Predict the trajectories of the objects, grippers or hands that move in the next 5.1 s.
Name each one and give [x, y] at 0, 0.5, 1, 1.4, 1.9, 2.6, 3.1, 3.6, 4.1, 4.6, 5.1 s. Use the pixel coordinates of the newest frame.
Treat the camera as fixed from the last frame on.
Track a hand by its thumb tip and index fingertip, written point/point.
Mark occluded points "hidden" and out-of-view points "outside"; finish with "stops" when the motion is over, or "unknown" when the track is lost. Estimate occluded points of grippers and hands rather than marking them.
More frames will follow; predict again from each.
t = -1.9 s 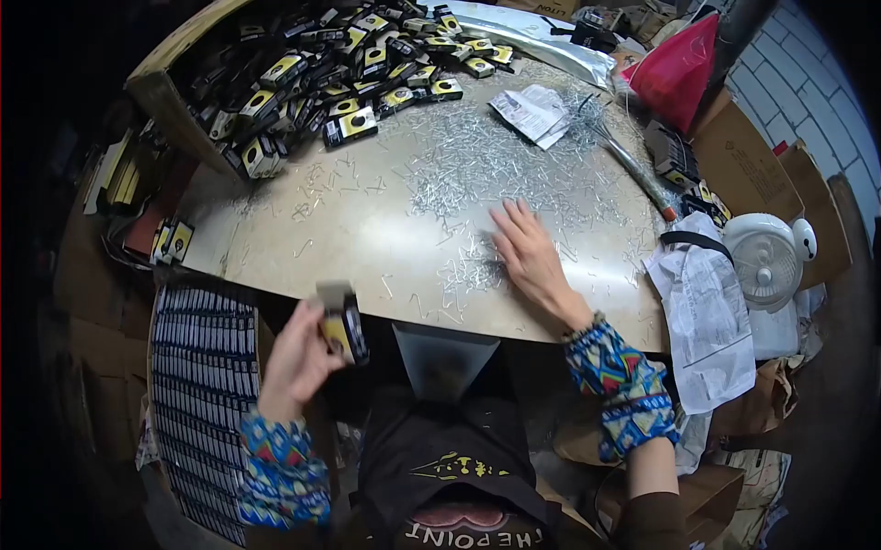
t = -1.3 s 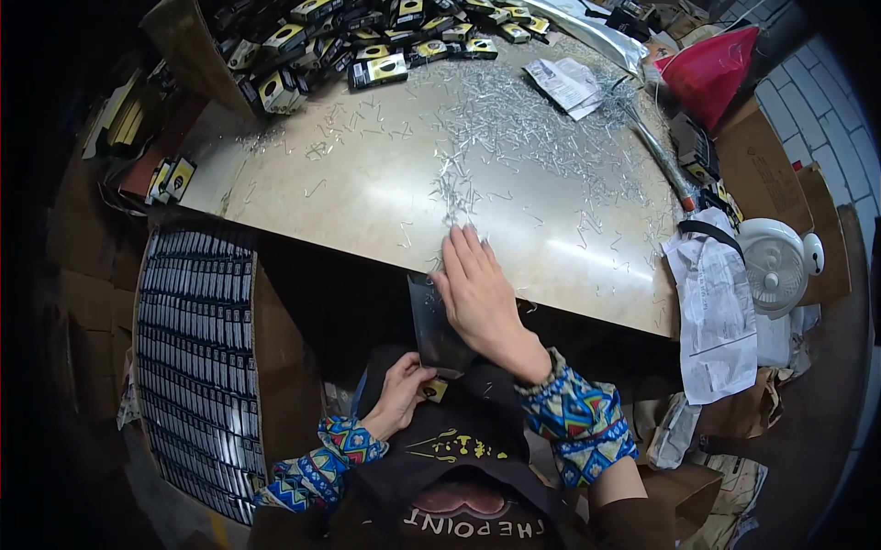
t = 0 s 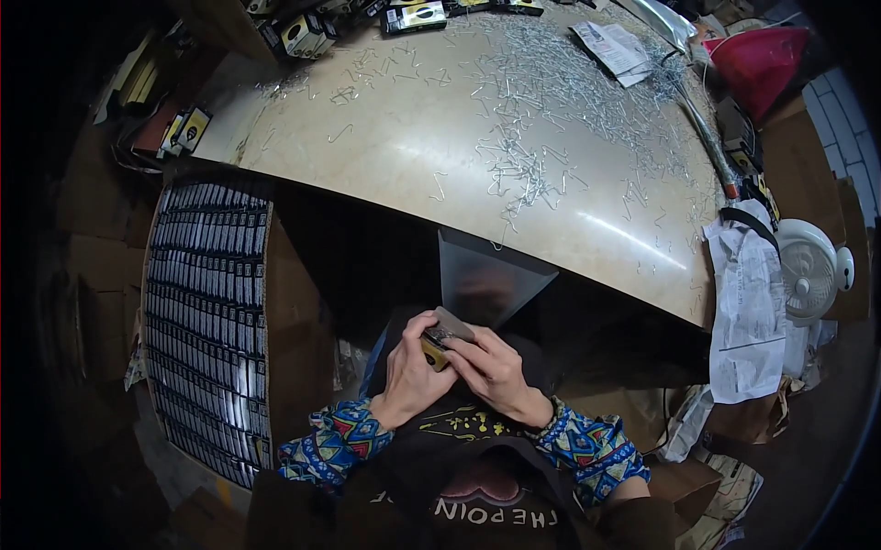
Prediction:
small black and yellow box: [439, 345] [446, 332] [449, 332] [450, 328] [453, 323] [450, 315] [277, 125] [199, 130] stops
small black and yellow box: [299, 36] [299, 36] [299, 36] [299, 36] [299, 36] [299, 36] [299, 36] [317, 23] [371, 101] [376, 282] [451, 356]
bunch of silver wire hooks: [519, 168] [519, 168] [519, 168] [519, 168] [519, 168] [519, 168] [519, 168] [539, 114] [582, 155] [544, 160] [496, 195]
left hand: [457, 359]/[427, 316] [473, 346]/[434, 297] [476, 348]/[439, 297] [475, 343]/[436, 290] [476, 339]/[439, 288] [461, 331]/[442, 293] [286, 132]/[246, 110] [304, 47]/[338, 23] [368, 120]/[366, 86] [366, 262]/[376, 240] [457, 337]/[458, 339]
right hand: [449, 360]/[447, 335] [470, 343]/[473, 319] [468, 336]/[468, 316] [488, 320]/[490, 305] [478, 325]/[476, 310] [465, 324]/[464, 308] [501, 291]/[496, 273] [490, 156]/[496, 119] [580, 174]/[591, 144] [535, 167]/[537, 135] [469, 226]/[485, 185]

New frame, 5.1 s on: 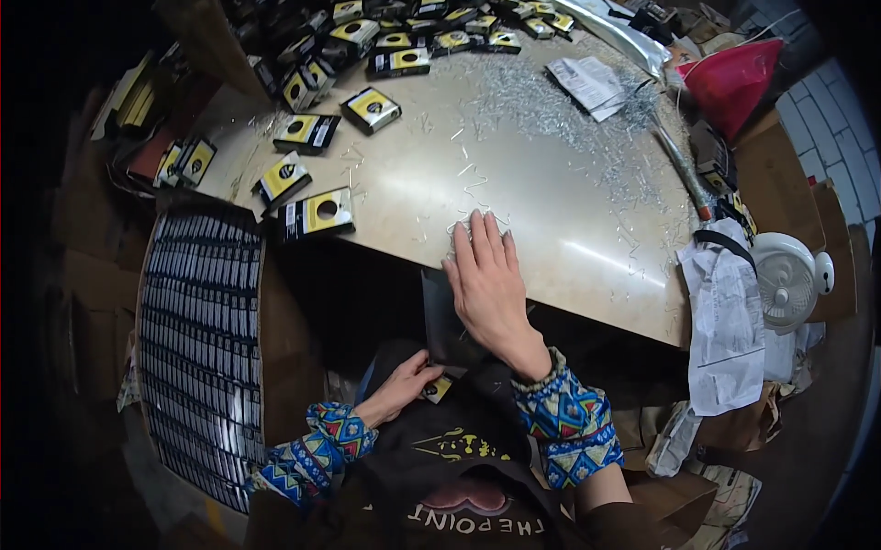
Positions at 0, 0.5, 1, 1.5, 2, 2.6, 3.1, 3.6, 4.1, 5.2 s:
small black and yellow box: [436, 386] [437, 382] [425, 380] [426, 358] [447, 349] [481, 285] [461, 304] [456, 309] [449, 311] [449, 313]
small black and yellow box: [317, 214] [317, 214] [317, 214] [317, 214] [317, 214] [343, 170] [336, 173] stops
bunch of silver wire hooks: [472, 236] [448, 359] [429, 373] [422, 352] hidden hidden hidden hidden hidden hidden
left hand: [441, 368]/[442, 369] [451, 390]/[444, 360] [429, 395]/[419, 353] [449, 368]/[424, 318] [472, 372]/[449, 304] [372, 181]/[328, 141] [471, 327]/[454, 274] [463, 329]/[446, 273] [464, 336]/[445, 263] [462, 335]/[435, 252]
right hand: [449, 264]/[463, 225] [482, 341]/[462, 330] [453, 381]/[441, 360] [453, 378]/[447, 358] [471, 344]/[468, 330] [529, 264]/[527, 258] [473, 292]/[479, 277] [478, 306]/[474, 287] [486, 317]/[483, 301] [471, 289]/[470, 279]

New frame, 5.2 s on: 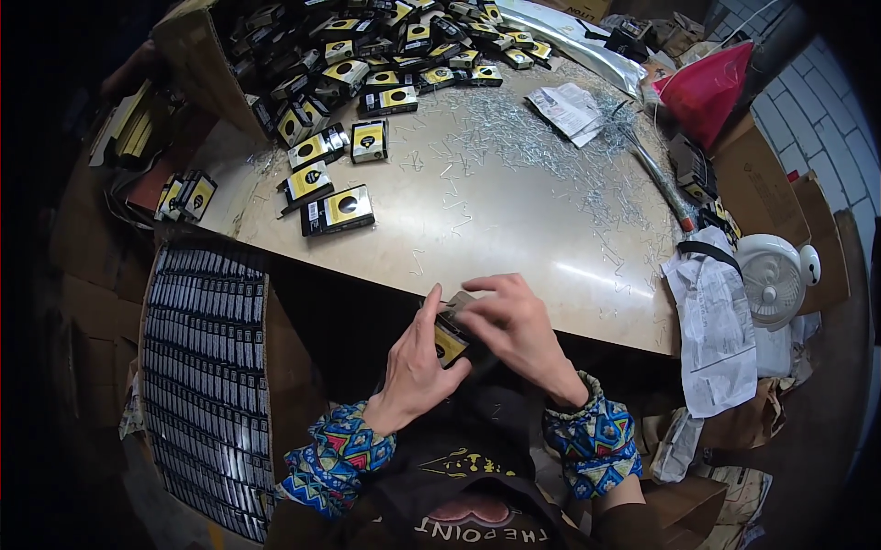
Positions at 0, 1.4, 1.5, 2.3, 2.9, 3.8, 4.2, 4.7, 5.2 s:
small black and yellow box: [449, 338] [443, 338] [444, 337] [494, 271] [210, 191] stops
small black and yellow box: [337, 210] [337, 210] [337, 210] [337, 210] [367, 219] [355, 317] [415, 396] [442, 410] [432, 405]
bunch of silver wire hooks: hidden hidden hidden hidden [504, 142] [522, 218] [492, 233] [452, 356] [434, 401]
left hand: [462, 359]/[433, 283] [457, 347]/[432, 308] [456, 347]/[433, 308] [489, 282]/[471, 243] [346, 239]/[368, 194] [351, 281]/[357, 274] [412, 380]/[414, 372] [437, 398]/[439, 385] [439, 417]/[422, 382]
right hand: [467, 316]/[466, 307] [459, 339]/[457, 319] [459, 338]/[458, 319] [520, 279]/[519, 256] [460, 160]/[465, 138] [520, 228]/[520, 202] [475, 237]/[479, 203] [473, 350]/[460, 319] [456, 414]/[443, 389]

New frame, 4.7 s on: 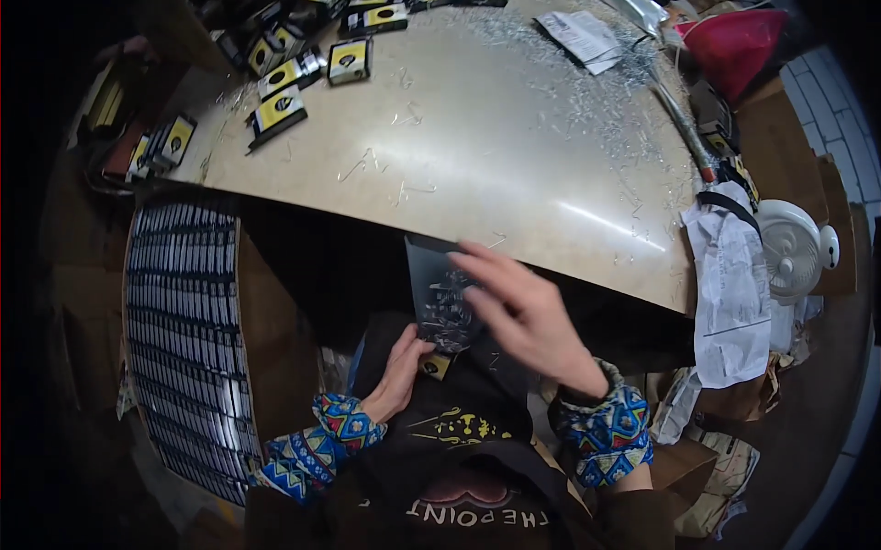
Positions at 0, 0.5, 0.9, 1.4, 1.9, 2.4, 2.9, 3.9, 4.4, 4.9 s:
small black and yellow box: [435, 363] [425, 356] [420, 335] [436, 332] [429, 314] [433, 314] [544, 188] [176, 159] stops
small black and yellow box: [278, 114] [278, 114] [278, 114] [278, 114] [278, 114] [278, 114] [278, 114] [339, 124] [354, 147] [420, 356]
bunch of silver wire hooks: [446, 305] [428, 350] [424, 327] hidden hidden hidden hidden hidden hidden hidden
bunch of silver wire hooks: hidden hidden hidden hidden hidden hidden hidden [572, 159] [494, 145] [441, 194]
left hand: [431, 348]/[433, 334] [433, 369]/[414, 330] [440, 353]/[399, 301] [447, 333]/[419, 296] [441, 320]/[414, 284] [449, 322]/[417, 286] [451, 244]/[441, 215] [317, 134]/[328, 114] [359, 175]/[356, 135] [421, 333]/[421, 327]
right hand: [470, 298]/[455, 261] [450, 368]/[436, 340] [451, 335]/[457, 301] [439, 331]/[448, 299] [441, 318]/[441, 296] [445, 324]/[442, 312] [575, 193]/[575, 170] [587, 163]/[594, 136] [499, 161]/[504, 128] [440, 222]/[451, 179]

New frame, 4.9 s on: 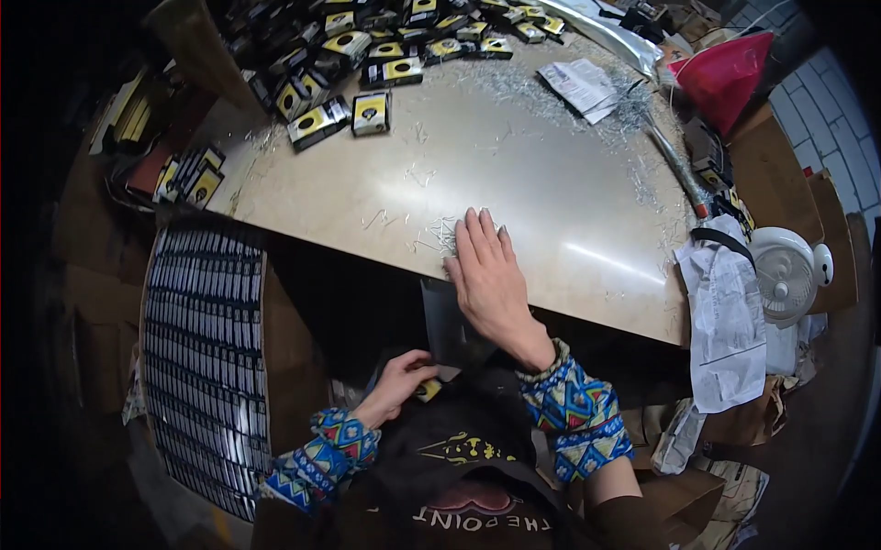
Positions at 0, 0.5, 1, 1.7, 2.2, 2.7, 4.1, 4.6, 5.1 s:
small black and yellow box: [429, 386] [444, 385] [436, 380] [433, 346] [449, 343] [452, 332] stops
bunch of silver wire hooks: [452, 236] [452, 370] [445, 361] [433, 345] [451, 341] [464, 323] hidden hidden hidden
left hand: [430, 366]/[431, 359] [460, 394]/[444, 364] [443, 398]/[427, 364] [455, 355]/[423, 313] [463, 360]/[439, 297] [470, 353]/[440, 292] [473, 347]/[444, 303] [469, 346]/[442, 301] [466, 339]/[438, 297]
right hand: [451, 262]/[461, 223] [483, 337]/[469, 317] [446, 402]/[435, 377] [462, 360]/[457, 333] [477, 330]/[475, 311] [490, 317]/[487, 307] [461, 324]/[465, 313] [472, 318]/[472, 306] [462, 333]/[460, 313]

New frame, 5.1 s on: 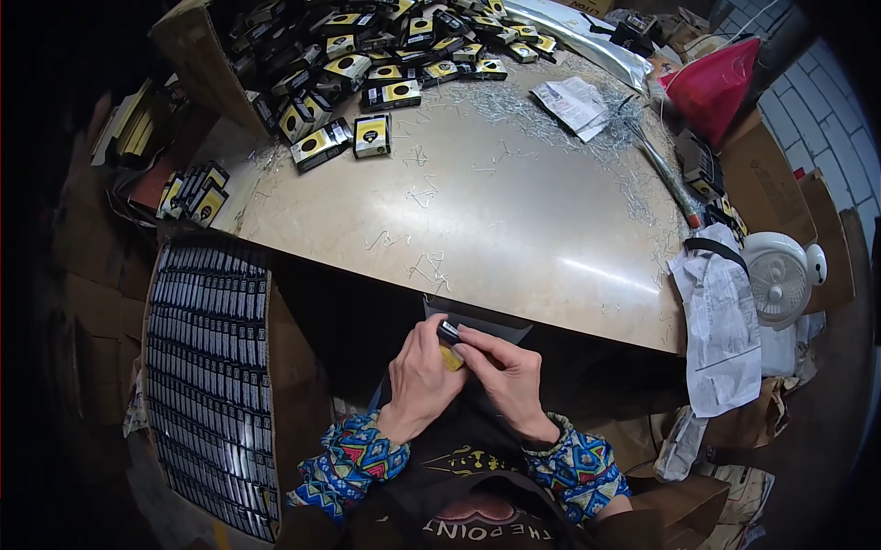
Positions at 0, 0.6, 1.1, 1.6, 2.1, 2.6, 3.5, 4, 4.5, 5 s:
small black and yellow box: [450, 345] [447, 351] [542, 254] [221, 194] [219, 203] stops
small black and yellow box: [372, 135] [372, 135] [372, 135] [372, 135] [382, 134] [378, 223] [448, 410] [444, 395] [411, 388] [451, 360]
bunch of silver wire hooks: hidden hidden hidden hidden [547, 139] [519, 211] [448, 352] [443, 384] [411, 387] [459, 349]
left hand: [466, 355]/[439, 315] [463, 356]/[434, 326] [456, 319]/[442, 287] [245, 198]/[233, 188] [396, 153]/[374, 127] [387, 233]/[385, 211] [444, 394]/[446, 381] [454, 407]/[434, 373] [434, 390]/[404, 356] [465, 376]/[433, 320]
right hand: [463, 350]/[461, 331] [455, 359]/[462, 347] [558, 276]/[557, 255] [570, 229]/[571, 207] [541, 165]/[550, 148] [543, 195]/[547, 174] [462, 334]/[463, 298] [457, 407]/[441, 385] [474, 372]/[467, 356] [486, 342]/[484, 331]

